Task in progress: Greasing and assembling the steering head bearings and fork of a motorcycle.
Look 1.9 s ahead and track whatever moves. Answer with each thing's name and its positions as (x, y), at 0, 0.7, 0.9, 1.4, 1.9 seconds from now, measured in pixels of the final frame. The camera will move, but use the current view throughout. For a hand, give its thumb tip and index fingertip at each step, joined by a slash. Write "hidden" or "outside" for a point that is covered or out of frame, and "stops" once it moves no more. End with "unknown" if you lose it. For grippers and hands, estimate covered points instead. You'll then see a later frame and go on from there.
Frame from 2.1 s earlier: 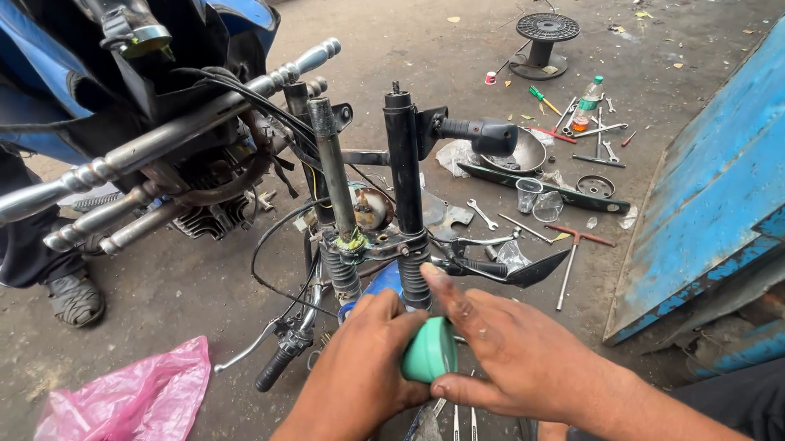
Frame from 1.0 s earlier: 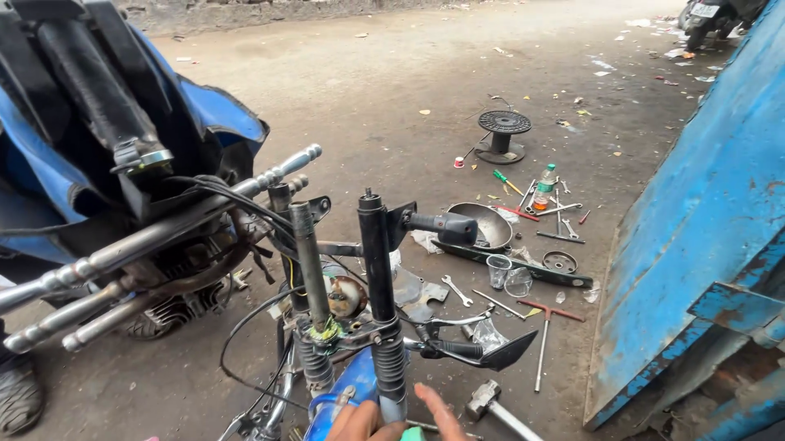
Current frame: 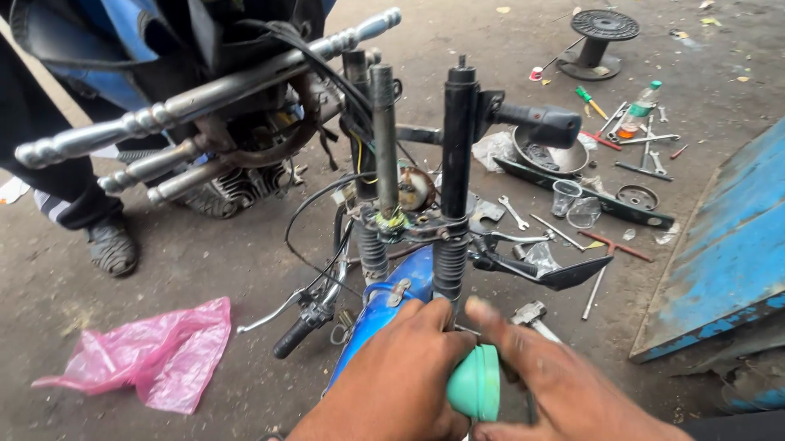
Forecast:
small green grease tub: (475, 382) (493, 381) (491, 391) (500, 401) (501, 347)
left hand: (459, 421)/(470, 355) (459, 411)/(483, 344) (465, 428)/(484, 358) (467, 439)/(505, 360) (499, 411)/(506, 321)
right hand: (487, 433)/(478, 301) (515, 380)/(494, 322) (512, 427)/(495, 301) (527, 414)/(508, 298) (520, 330)/(505, 275)

